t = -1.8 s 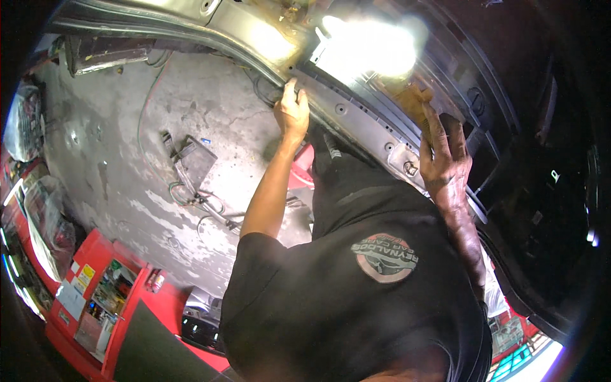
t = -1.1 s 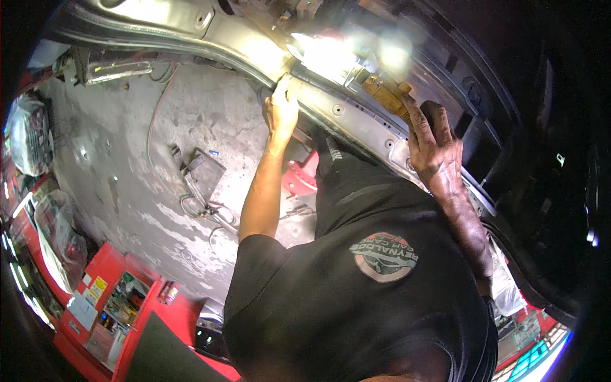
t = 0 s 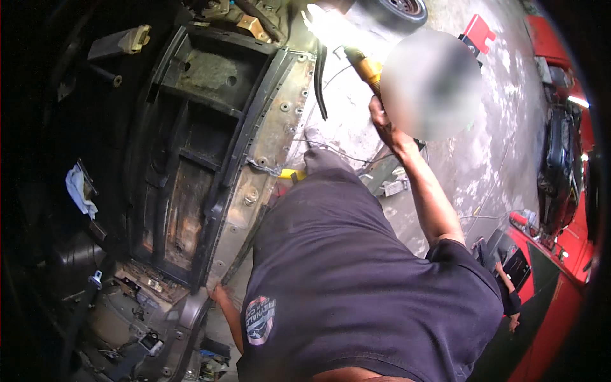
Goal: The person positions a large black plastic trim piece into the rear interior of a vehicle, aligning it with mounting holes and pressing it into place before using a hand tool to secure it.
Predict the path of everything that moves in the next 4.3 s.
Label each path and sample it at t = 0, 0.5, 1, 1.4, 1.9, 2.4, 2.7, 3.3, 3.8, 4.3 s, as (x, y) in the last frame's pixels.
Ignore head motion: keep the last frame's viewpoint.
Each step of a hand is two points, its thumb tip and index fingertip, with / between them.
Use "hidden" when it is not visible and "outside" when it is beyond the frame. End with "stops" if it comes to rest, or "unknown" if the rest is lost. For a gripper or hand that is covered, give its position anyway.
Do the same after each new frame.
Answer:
yellow-handled work light: (356, 57) (342, 51) (312, 29) (289, 26) (287, 8) (288, 2) (279, 10) (240, 37) (233, 36) (230, 51)
right hand: (376, 99)/(384, 76) (369, 94)/(372, 71) (345, 69)/(344, 43) (327, 66)/(325, 39) (323, 43)/(318, 15) (328, 39)/(324, 15) (318, 45)/(311, 19) (285, 60)/(271, 37) (272, 54)/(259, 33) (274, 68)/(259, 46)

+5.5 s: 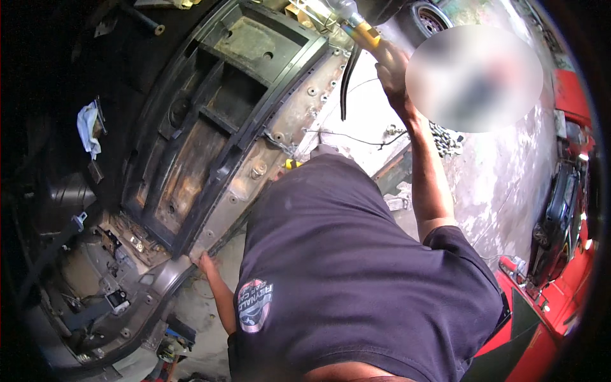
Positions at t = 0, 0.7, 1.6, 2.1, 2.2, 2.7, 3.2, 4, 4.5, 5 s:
yellow-handled work light: (355, 26) (357, 23) (350, 23) (325, 26) (318, 28) (335, 21) (356, 26) (381, 52) (383, 46) (377, 48)
large black plastic trim tray: (212, 119) (212, 119) (212, 119) (212, 119) (212, 119) (212, 119) (212, 119) (208, 102) (206, 97) (208, 95)
left hand: (204, 248)/(200, 249) (203, 250)/(195, 254) (203, 252)/(192, 254) (208, 250)/(197, 251) (205, 252)/(193, 254) (205, 252)/(194, 254) (202, 250)/(194, 252) (310, 63)/(294, 46) (305, 67)/(288, 56) (305, 67)/(288, 54)
right hand: (382, 66)/(386, 40) (385, 67)/(389, 42) (380, 65)/(381, 40) (365, 66)/(363, 42) (360, 66)/(357, 42) (363, 58)/(367, 34) (380, 65)/(386, 45) (396, 90)/(401, 72) (402, 83)/(404, 65) (397, 82)/(399, 65)

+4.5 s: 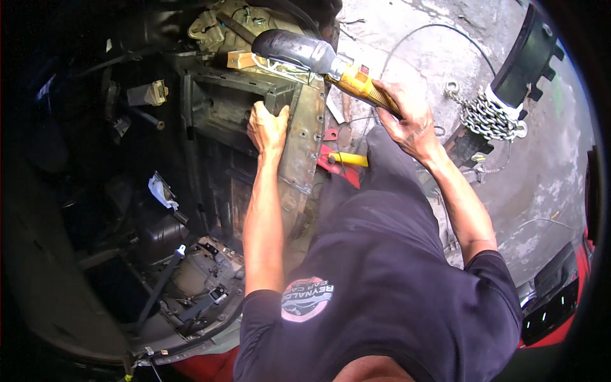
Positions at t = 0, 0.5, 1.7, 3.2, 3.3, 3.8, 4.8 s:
yellow-handled work light: (338, 69) (337, 68) (274, 127) (251, 139) (251, 136) (247, 137) (250, 132)
large black plastic trim tray: (229, 158) (227, 160) (246, 177) (249, 171) stops
left hand: (287, 109)/(266, 107) (287, 111)/(264, 106) (274, 201)/(288, 189) (273, 186)/(282, 165) (271, 188)/(282, 166) (273, 182)/(281, 169) (271, 192)/(275, 175)
right hand: (386, 109)/(378, 84) (383, 106)/(376, 79) (319, 136)/(303, 112) (277, 135)/(263, 123) stops

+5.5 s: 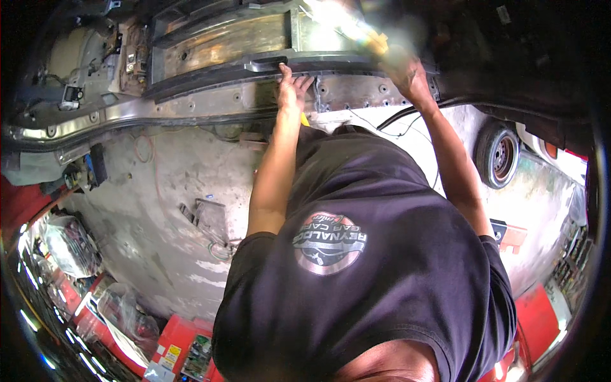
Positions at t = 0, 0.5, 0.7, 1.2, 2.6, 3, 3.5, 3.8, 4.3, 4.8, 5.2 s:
yellow-handled work light: (368, 36) (372, 32) (362, 29) (354, 27) (194, 27) (204, 7) (198, 5) (202, 3) (200, 3) (207, 2) outside
large black plastic trim tray: (289, 32) (289, 33) (290, 32) (285, 28) (224, 40) (217, 29) (216, 29) (215, 29) (222, 34) (222, 35) (254, 40)
left hand: (281, 65)/(289, 65) (282, 64)/(288, 63) (286, 63)/(294, 64) (284, 66)/(289, 69) (166, 79)/(156, 74) (166, 78)/(159, 78) (168, 82)/(161, 80) (167, 86)/(161, 82) (170, 91)/(161, 85) stops
right hand: (381, 65)/(390, 48) (380, 64)/(395, 48) (386, 66)/(400, 47) (387, 65)/(398, 48) (209, 41)/(211, 22) (212, 26)/(216, 5) (201, 23)/(206, 3) (204, 21)/(211, 0) (202, 18)/(210, 1) (209, 20)/(220, 2) (266, 13)/outside

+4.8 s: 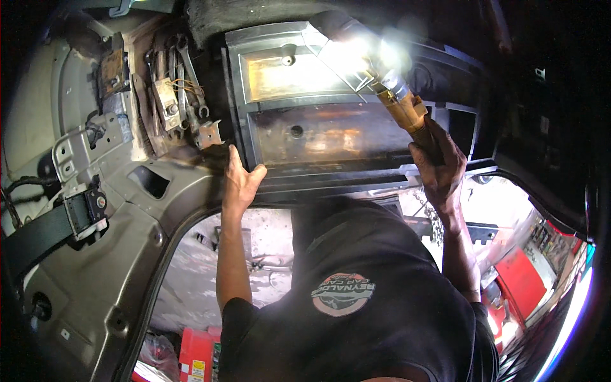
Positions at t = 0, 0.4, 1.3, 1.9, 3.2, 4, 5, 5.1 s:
yellow-handled work light: (390, 88) (451, 100) (504, 146) (498, 135) (490, 145) stops
large black plastic trim tray: (361, 115) (366, 115) (351, 99) (390, 104) (392, 109) (392, 110) (393, 106) (391, 104)
left hand: (261, 166)/(231, 146) (258, 165)/(227, 147) (301, 110)/(296, 84) (437, 112)/(440, 99) stops
right hand: (416, 146)/(426, 118) (457, 156)/(471, 137) (497, 171)/(505, 165) (493, 162)/(500, 157) (486, 171)/(490, 167) stops

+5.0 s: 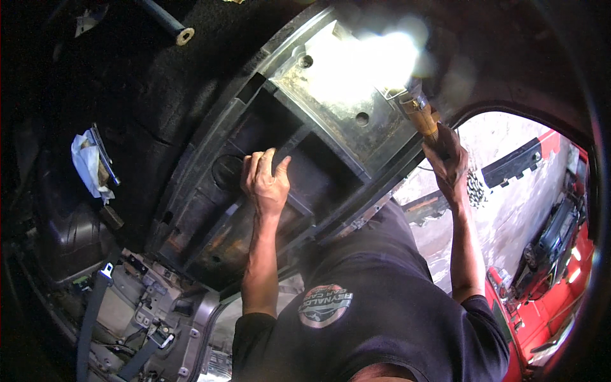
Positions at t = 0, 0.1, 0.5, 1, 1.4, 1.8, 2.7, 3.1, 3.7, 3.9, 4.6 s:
yellow-handled work light: (409, 94) (407, 93) (446, 107) (467, 150) (471, 156) (426, 169) (222, 317) (209, 312) (179, 299) (180, 291) (168, 282)
large black plastic trim tray: (279, 160) (277, 161) (284, 161) (265, 150) (263, 152) (261, 167) stops
left hand: (287, 157)/(274, 150) (287, 159)/(273, 149) (281, 157)/(267, 151) (271, 152)/(253, 143) (274, 150)/(255, 141) (287, 154)/(267, 136) (249, 281)/(252, 275) (243, 274)/(251, 269) (252, 268)/(254, 264) (253, 269)/(256, 267) (259, 267)/(262, 264)
right hand: (427, 145)/(436, 125) (426, 144)/(435, 123) (450, 155)/(462, 136) (459, 192)/(472, 179) (463, 197)/(477, 182) (426, 230)/(433, 197) (259, 320)/(235, 318) (246, 318)/(222, 315) (223, 316)/(194, 305) (223, 311)/(198, 297) (211, 305)/(189, 289)

